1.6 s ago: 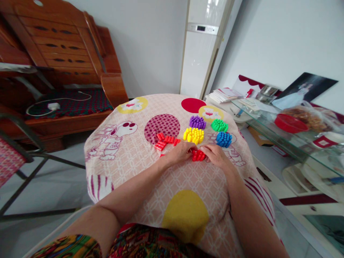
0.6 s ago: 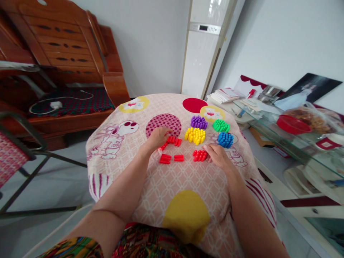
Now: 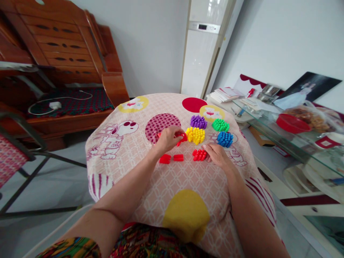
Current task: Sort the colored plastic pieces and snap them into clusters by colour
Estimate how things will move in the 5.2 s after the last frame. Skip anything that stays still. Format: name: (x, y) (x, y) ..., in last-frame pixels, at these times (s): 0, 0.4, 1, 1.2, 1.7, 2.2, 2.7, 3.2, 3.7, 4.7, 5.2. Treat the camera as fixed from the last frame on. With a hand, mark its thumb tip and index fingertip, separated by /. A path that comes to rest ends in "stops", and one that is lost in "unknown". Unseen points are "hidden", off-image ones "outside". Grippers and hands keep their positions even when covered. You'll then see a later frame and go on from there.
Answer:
red plastic piece: (183, 137) (198, 146) hidden hidden hidden hidden hidden hidden hidden hidden hidden
red plastic piece: (162, 146) (162, 146) (162, 146) (162, 145) (189, 150) (199, 157) hidden hidden hidden hidden hidden
red plastic piece: (165, 159) (165, 159) (165, 159) (165, 159) (165, 159) (165, 159) (167, 157) (176, 150) (191, 151) hidden hidden
red plastic piece: (160, 134) (160, 134) (160, 134) (160, 134) (160, 134) (160, 134) (160, 134) (160, 134) (160, 134) (162, 136) (182, 142)
left hand: (180, 138)/(183, 136) (196, 146)/(199, 145) (169, 139)/(166, 139) (160, 147)/(154, 148) (189, 148)/(189, 149) (199, 160)/(198, 160) (165, 160)/(168, 155) (174, 151)/(175, 148) (188, 154)/(190, 150) (164, 139)/(165, 135) (181, 140)/(183, 143)

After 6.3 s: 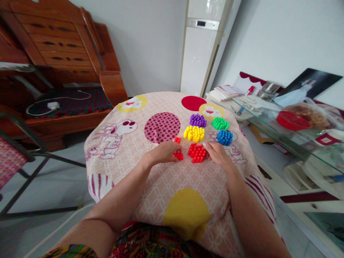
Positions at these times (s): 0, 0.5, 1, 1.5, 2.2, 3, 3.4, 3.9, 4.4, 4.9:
red plastic piece: (178, 156) (186, 154) hidden hidden hidden hidden hidden hidden hidden hidden
red plastic piece: (177, 140) (177, 140) (177, 141) (178, 141) (188, 149) hidden hidden hidden hidden hidden
bunch of red plastic pieces: (197, 153) (197, 153) (197, 153) (197, 153) (197, 153) (197, 153) (197, 153) (197, 153) (191, 150) (161, 135)
bunch of yellow plastic pieces: (195, 133) (195, 133) (195, 133) (195, 133) (195, 133) (195, 133) (195, 133) (195, 133) (195, 133) (178, 128)
bunch of blue plastic pieces: (225, 138) (225, 138) (225, 138) (225, 138) (225, 138) (225, 138) (225, 138) (225, 138) (223, 137) (188, 143)
left hand: (177, 158)/(178, 156) (185, 158)/(185, 154) (183, 149)/(183, 148) (177, 142)/(179, 142) (188, 143)/(188, 148) (180, 145)/(186, 144) (180, 147)/(187, 145) (180, 147)/(186, 143) (206, 166)/(211, 156) (161, 124)/(158, 119)
right hand: (204, 144)/(206, 153) (204, 144)/(206, 153) (204, 144)/(206, 153) (204, 144)/(206, 153) (204, 144)/(207, 153) (210, 143)/(207, 150) (213, 143)/(209, 147) (214, 143)/(209, 148) (232, 131)/(237, 132) (192, 126)/(192, 127)

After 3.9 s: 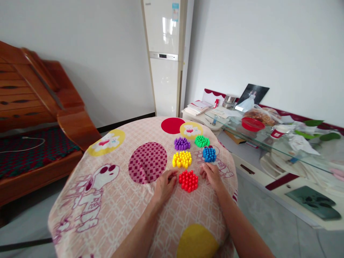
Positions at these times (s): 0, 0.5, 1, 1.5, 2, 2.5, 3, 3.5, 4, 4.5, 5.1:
bunch of red plastic pieces: (188, 181) (184, 178) (150, 170) (151, 170) (151, 172) (150, 173) (148, 170) (146, 174) (147, 173) (144, 179) (145, 171)
bunch of yellow plastic pieces: (182, 159) (182, 159) (165, 158) (165, 156) (165, 156) (163, 164) (163, 165) (161, 171) (165, 172) (162, 171) (160, 167)
bunch of blue plastic pieces: (209, 154) (209, 154) (180, 170) (170, 180) (170, 180) (170, 180) (170, 180) (170, 180) (170, 180) (167, 183) (159, 173)
bunch of purple plastic pieces: (182, 144) (182, 144) (182, 144) (182, 144) (177, 147) (168, 153) (169, 156) (158, 152) (163, 158) (157, 157) (158, 153)
bunch of green plastic pieces: (202, 141) (202, 141) (202, 141) (203, 141) (188, 149) (182, 159) (180, 157) (180, 157) (180, 157) (152, 155) hidden
left hand: (173, 179)/(178, 172) (202, 191)/(204, 179) (147, 158)/(142, 153) (149, 152)/(145, 145) (145, 155)/(143, 150) (151, 153)/(151, 149) (142, 150)/(142, 145) (144, 152)/(144, 147) (141, 151)/(143, 147) (140, 150)/(145, 148) (132, 149)/(139, 148)
right hand: (203, 164)/(200, 169) (214, 148)/(218, 146) (179, 152)/(179, 152) (190, 140)/(190, 136) (189, 137)/(189, 141) (165, 146)/(165, 145) (179, 137)/(179, 135) (155, 145)/(152, 145) (198, 154)/(199, 158) (157, 150)/(155, 147) (157, 189)/(149, 187)

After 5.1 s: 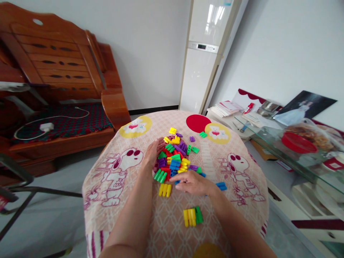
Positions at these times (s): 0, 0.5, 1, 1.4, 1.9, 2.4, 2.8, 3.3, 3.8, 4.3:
bunch of red plastic pieces: (167, 165) (167, 169) (167, 168) (167, 168) (168, 168) (165, 171) stops
bunch of yellow plastic pieces: (182, 165) (184, 160) (178, 161) (180, 156) (184, 158) (180, 165) (184, 163) stops
bunch of blue plastic pieces: (179, 170) (187, 174) (187, 174) (187, 174) (189, 173) (181, 181) stops
green plastic piece: hidden hidden hidden hidden hidden (188, 148) (188, 152) (199, 157) (227, 148) (227, 148)
right hand: (177, 188)/(169, 183) (189, 142)/(186, 138) (170, 133)/(167, 132) (182, 137)/(181, 139) (192, 141)/(190, 143) (195, 142)/(190, 144) (188, 154)/(186, 150) (203, 157)/(201, 156) (229, 150)/(228, 150) (192, 154)/(192, 154)

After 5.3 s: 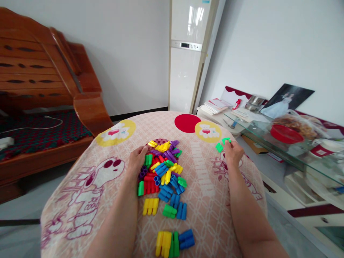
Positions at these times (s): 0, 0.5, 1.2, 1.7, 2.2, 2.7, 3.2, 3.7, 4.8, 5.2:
green plastic piece: (226, 141) (224, 146) (222, 148) (222, 148) (222, 148) (222, 148) hidden hidden hidden hidden
green plastic piece: (179, 153) (179, 153) (179, 153) (178, 157) (191, 156) (199, 158) (218, 148) hidden (215, 150) (215, 150)
green plastic piece: (182, 182) (182, 182) (182, 182) (182, 182) (182, 182) (182, 182) (182, 182) (182, 182) (224, 149) (223, 151)
right hand: (226, 141)/(224, 144) (225, 146)/(223, 150) (190, 151)/(186, 147) (178, 161)/(174, 149) (189, 161)/(188, 154) (202, 158)/(199, 156) (220, 148)/(218, 149) (207, 150)/(206, 151) (228, 151)/(226, 148) (227, 152)/(224, 149)

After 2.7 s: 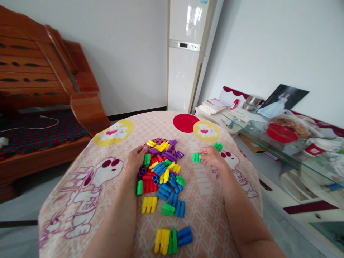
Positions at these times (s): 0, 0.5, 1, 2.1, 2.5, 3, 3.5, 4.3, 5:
green plastic piece: (197, 158) (216, 147) hidden (213, 149) (213, 149) (210, 149) (215, 145) (213, 147) (216, 148)
green plastic piece: (180, 181) (180, 181) (180, 181) (221, 148) (220, 151) hidden hidden hidden hidden
green plastic piece: hidden hidden hidden (168, 162) (168, 162) (168, 162) (168, 162) (168, 162) (175, 157)
right hand: (200, 157)/(197, 156) (217, 147)/(216, 148) (205, 149)/(204, 150) (225, 150)/(223, 148) (225, 152)/(222, 149) (210, 149)/(211, 148) (214, 147)/(214, 149) (208, 145)/(206, 143) (183, 158)/(179, 158)

